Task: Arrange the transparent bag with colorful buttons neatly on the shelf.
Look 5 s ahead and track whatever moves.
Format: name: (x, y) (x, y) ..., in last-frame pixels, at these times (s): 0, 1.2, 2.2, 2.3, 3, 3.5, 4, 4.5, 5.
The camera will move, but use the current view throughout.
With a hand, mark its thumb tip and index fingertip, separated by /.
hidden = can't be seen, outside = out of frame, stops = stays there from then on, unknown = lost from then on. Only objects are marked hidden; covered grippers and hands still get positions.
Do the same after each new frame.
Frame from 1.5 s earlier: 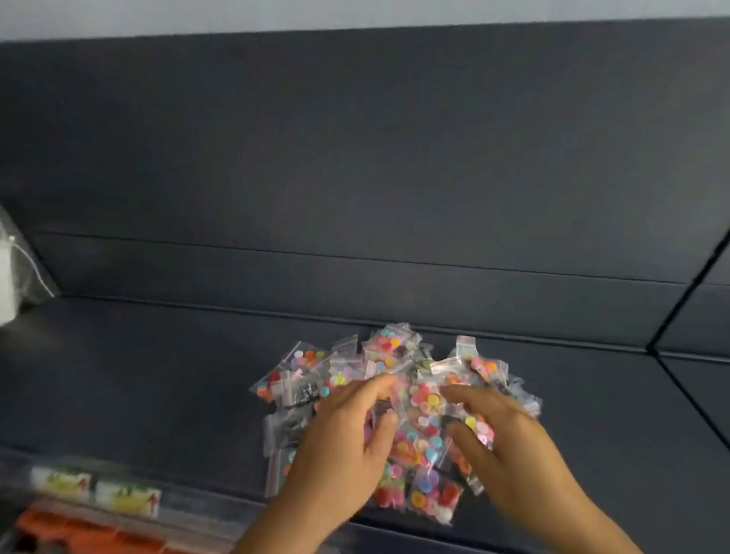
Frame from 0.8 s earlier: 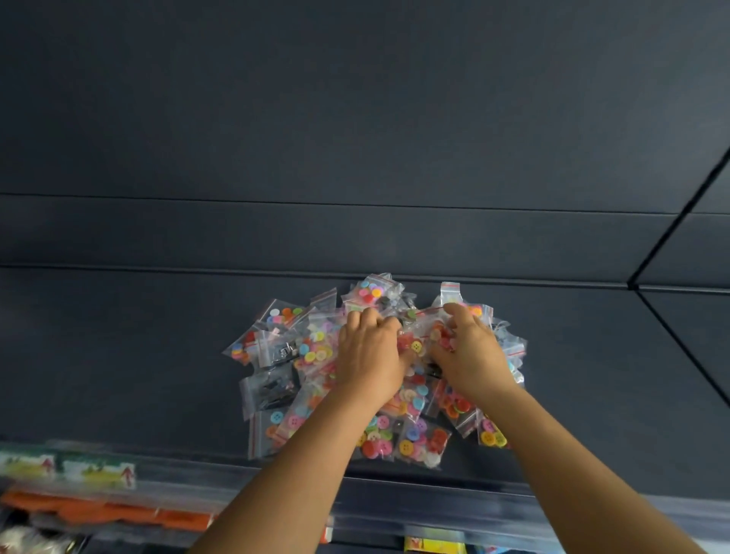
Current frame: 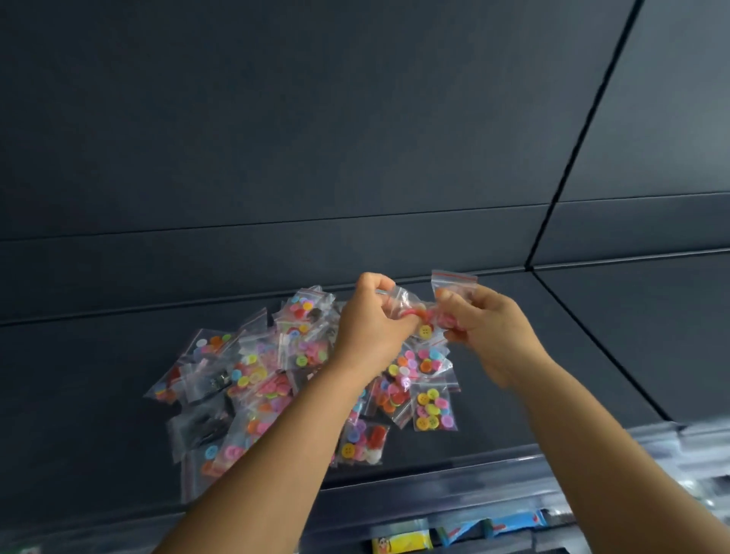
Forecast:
clear bag of colorful buttons: (413, 314) (572, 286) stops
clear bag of colorful buttons: (452, 299) (603, 281) (604, 271) (603, 272) (604, 278) stops
clear bag of colorful buttons: hidden hidden hidden hidden hidden hidden (351, 396) (337, 410) (338, 402)
clear bag of colorful buttons: hidden hidden hidden hidden hidden (418, 365) (411, 373) (404, 380) (392, 382)
left hand: (424, 313)/(399, 287) (577, 278)/(564, 261) (609, 300)/(588, 274) (610, 300)/(588, 273) (582, 301)/(556, 264) (406, 372)/(380, 332) (358, 408)/(344, 357) (347, 409)/(320, 363) (334, 391)/(341, 394)
right hand: (437, 290)/(437, 305) (610, 272)/(609, 271) (612, 297)/(600, 271) (611, 297)/(599, 270) (589, 302)/(569, 265) (435, 362)/(416, 327) (412, 377)/(383, 358) (407, 382)/(387, 364) (397, 371)/(381, 370)

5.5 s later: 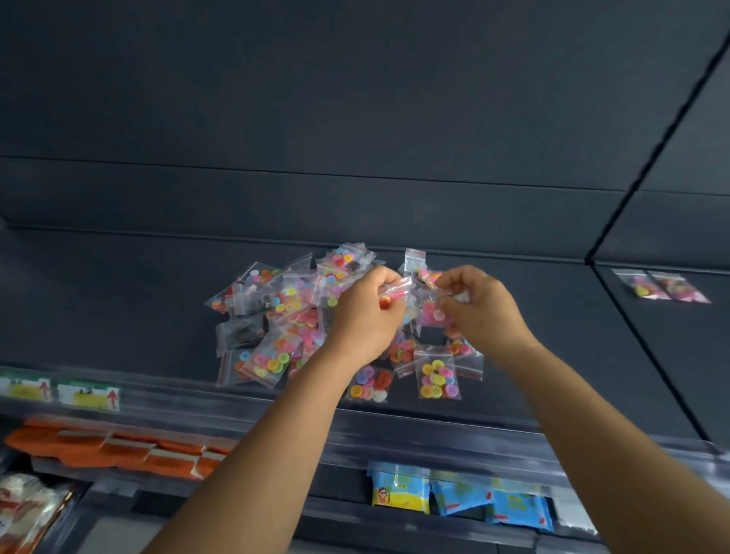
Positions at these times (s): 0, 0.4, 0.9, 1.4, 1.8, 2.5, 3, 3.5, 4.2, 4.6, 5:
clear bag of colorful buttons: (395, 294) (509, 291) (676, 290) outside (723, 298) (708, 283) (714, 281) (714, 289) stops
clear bag of colorful buttons: (433, 308) (543, 296) (715, 281) outside outside outside outside stops
clear bag of mostly yellow buttons: (437, 377) (437, 377) (437, 377) (437, 377) (437, 377) (437, 377) (437, 377) (437, 377) (437, 377) (447, 376) (450, 363)
clear bag of colorful buttons: (462, 352) (462, 352) (462, 352) (462, 352) (462, 352) (462, 352) (462, 352) (462, 352) (462, 352) (475, 353) (485, 355)
left hand: (400, 296)/(405, 285) (516, 285)/(513, 287) (701, 286)/(693, 282) outside (721, 289)/(728, 273) outside outside (695, 315)/(677, 269) (413, 363)/(403, 316) (450, 367)/(442, 351) (458, 372)/(426, 344)
right hand: (442, 298)/(437, 287) (539, 289)/(548, 270) (716, 294)/(718, 284) outside outside outside outside (711, 308)/(693, 264) (459, 348)/(444, 320) (493, 351)/(463, 345) (483, 353)/(473, 331)

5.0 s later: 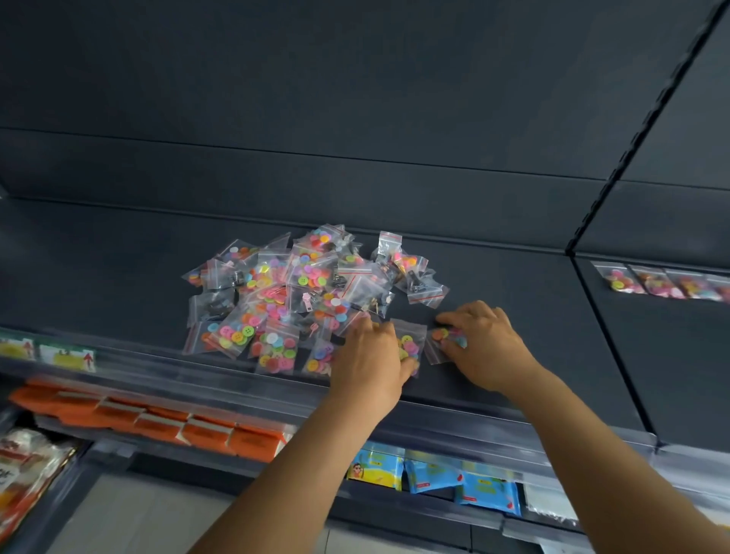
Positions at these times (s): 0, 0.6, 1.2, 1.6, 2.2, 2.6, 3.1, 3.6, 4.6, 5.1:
clear bag of mostly yellow buttons: (408, 345) (430, 334) (633, 308) (714, 307) (661, 315) (648, 312) (646, 311) hidden hidden hidden
clear bag of colorful buttons: (446, 339) (463, 325) (669, 313) outside (686, 324) (679, 316) stops
clear bag of colorful buttons: (276, 348) (276, 348) (276, 348) (276, 348) (276, 348) (276, 348) (276, 348) (276, 348) (291, 339) (299, 334)
left hand: (414, 353)/(388, 325) (437, 335)/(422, 328) (637, 313)/(631, 321) (712, 303)/(702, 295) (685, 329)/(676, 314) (665, 329)/(663, 303) (660, 332)/(661, 303) (614, 328)/(605, 281) (283, 345)/(287, 292) (308, 332)/(295, 322)
right hand: (443, 337)/(438, 315) (466, 327)/(467, 332) (687, 303)/(683, 310) outside (713, 339)/(688, 324) (696, 330)/(674, 307) (688, 340)/(669, 309) (638, 332)/(629, 282) (357, 340)/(339, 329) (360, 338)/(362, 324)

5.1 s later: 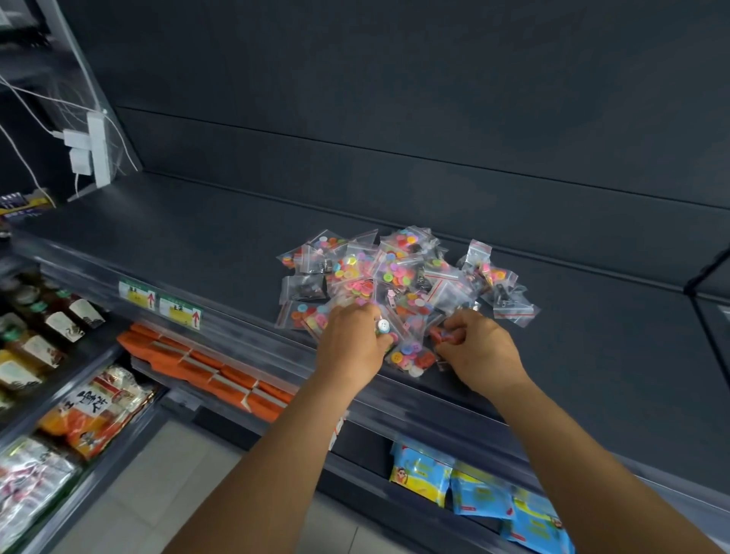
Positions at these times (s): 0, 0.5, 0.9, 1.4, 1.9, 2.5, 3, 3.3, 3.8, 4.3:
clear bag of colorful buttons: (382, 328) (456, 315) (614, 342) outside outside outside outside outside outside outside
clear bag of mostly orange buttons: (445, 334) (481, 334) (657, 357) outside outside outside outside outside outside outside
left hand: (391, 328)/(378, 316) (460, 306)/(454, 309) (624, 339)/(618, 330) outside outside outside outside outside outside (511, 357)/(504, 307)
right hand: (440, 343)/(444, 329) (474, 330)/(487, 298) (649, 335)/(694, 290) outside outside outside outside outside outside (549, 361)/(546, 319)

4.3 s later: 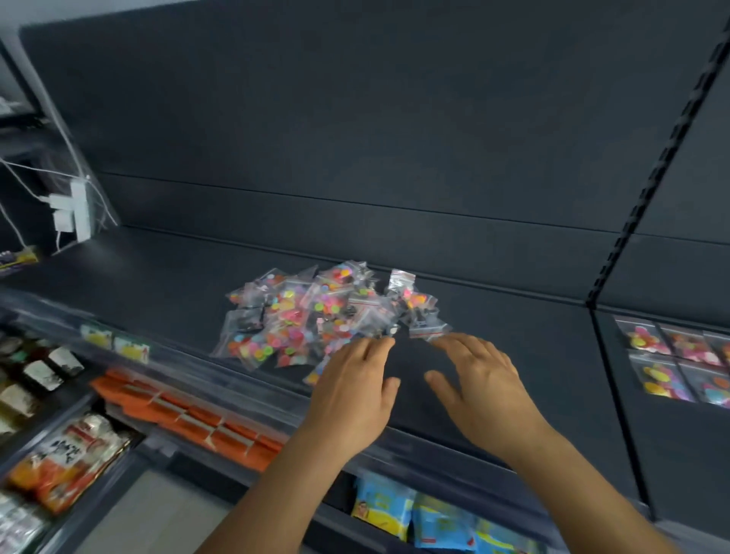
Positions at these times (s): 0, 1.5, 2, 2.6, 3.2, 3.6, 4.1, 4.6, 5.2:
clear bag of colorful buttons: (255, 348) (289, 338) (395, 334) (687, 381) (685, 438) (686, 437) (667, 427) (676, 427) (679, 425)
clear bag of colorful buttons: (316, 372) (345, 357) (433, 330) outside outside outside outside outside outside
left hand: (398, 369)/(394, 325) (298, 343)/(290, 343) (403, 347)/(388, 328) outside/(717, 386) (711, 440)/(683, 399) (724, 461)/(726, 438) (682, 444)/(704, 414) (701, 442)/(701, 395) (477, 379)/(466, 331)
right hand: (425, 369)/(430, 333) (346, 354)/(351, 352) (434, 322)/(438, 320) outside outside outside outside outside/(726, 405) (499, 389)/(502, 337)

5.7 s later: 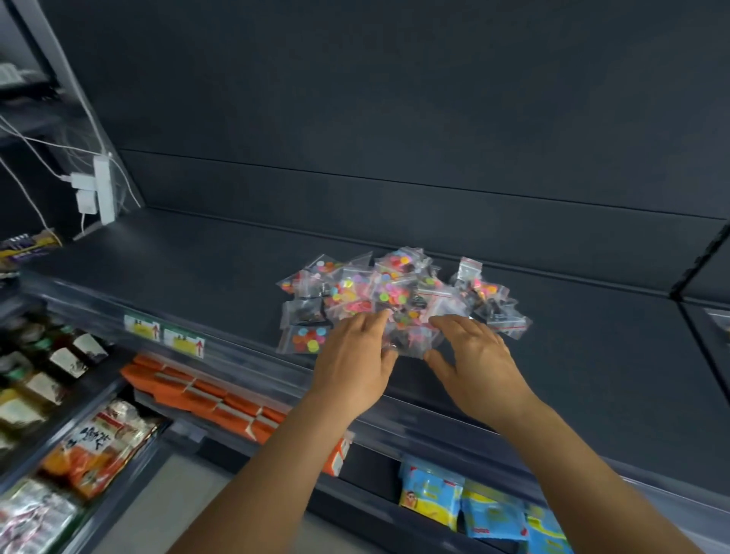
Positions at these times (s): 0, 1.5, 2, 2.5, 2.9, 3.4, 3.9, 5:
clear bag of colorful buttons: (348, 291) (358, 294) (359, 289) (405, 300) (400, 329) (369, 338) (368, 334) (527, 332)
clear bag of dark items: hidden (406, 298) (403, 307) (453, 310) (457, 350) (462, 363) (466, 377) hidden
clear bag of colorful buttons: hidden hidden hidden hidden hidden (413, 330) (414, 328) (563, 358)
left hand: (395, 342)/(385, 299) (357, 297)/(358, 280) (355, 292)/(349, 287) (408, 302)/(402, 293) (399, 319)/(394, 319) (365, 331)/(365, 330) (364, 327)/(364, 328) (526, 318)/(531, 319)
right hand: (426, 349)/(429, 313) (410, 298)/(408, 284) (409, 300)/(408, 296) (451, 301)/(450, 311) (460, 346)/(464, 336) (416, 341)/(421, 320) (433, 324)/(422, 312) (560, 329)/(556, 317)

